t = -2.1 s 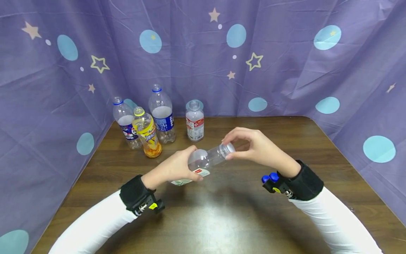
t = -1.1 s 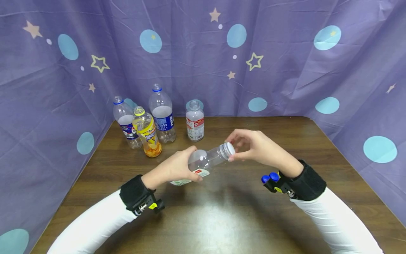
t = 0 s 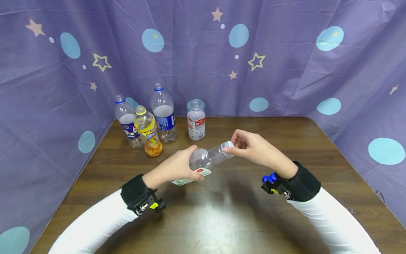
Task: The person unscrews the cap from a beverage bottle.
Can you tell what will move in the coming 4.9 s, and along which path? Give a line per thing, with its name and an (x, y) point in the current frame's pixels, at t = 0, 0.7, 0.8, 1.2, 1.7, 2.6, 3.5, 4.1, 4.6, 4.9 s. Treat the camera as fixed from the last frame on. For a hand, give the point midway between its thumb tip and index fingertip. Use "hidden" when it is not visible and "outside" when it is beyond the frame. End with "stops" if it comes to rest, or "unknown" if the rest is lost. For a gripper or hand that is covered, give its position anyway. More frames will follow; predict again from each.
translucent white bottle cap: (229, 147) (229, 150) (229, 149) (228, 150) (229, 147) (229, 147) (230, 147) (229, 147) (230, 149) (249, 131)
right hand: (233, 149) (231, 153) (231, 152) (229, 155) (231, 148) (230, 148) (231, 151) (230, 147) (231, 151) (249, 132)

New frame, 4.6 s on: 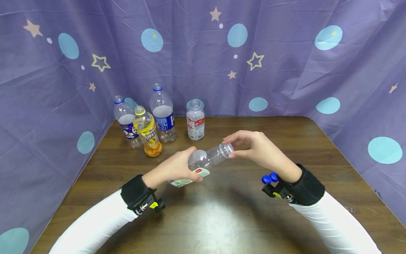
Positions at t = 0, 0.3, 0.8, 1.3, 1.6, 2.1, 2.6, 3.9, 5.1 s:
clear bottle with white and green label: (199, 164) (197, 162) (197, 162) (197, 163) (197, 164) (198, 163) (195, 161) (181, 136) (182, 134)
translucent white bottle cap: (229, 149) (248, 131) (290, 145) (302, 169) (300, 170) (304, 170) stops
right hand: (230, 151) (248, 132) (294, 146) (311, 170) (309, 172) (289, 138) (248, 170) (247, 182) (249, 179)

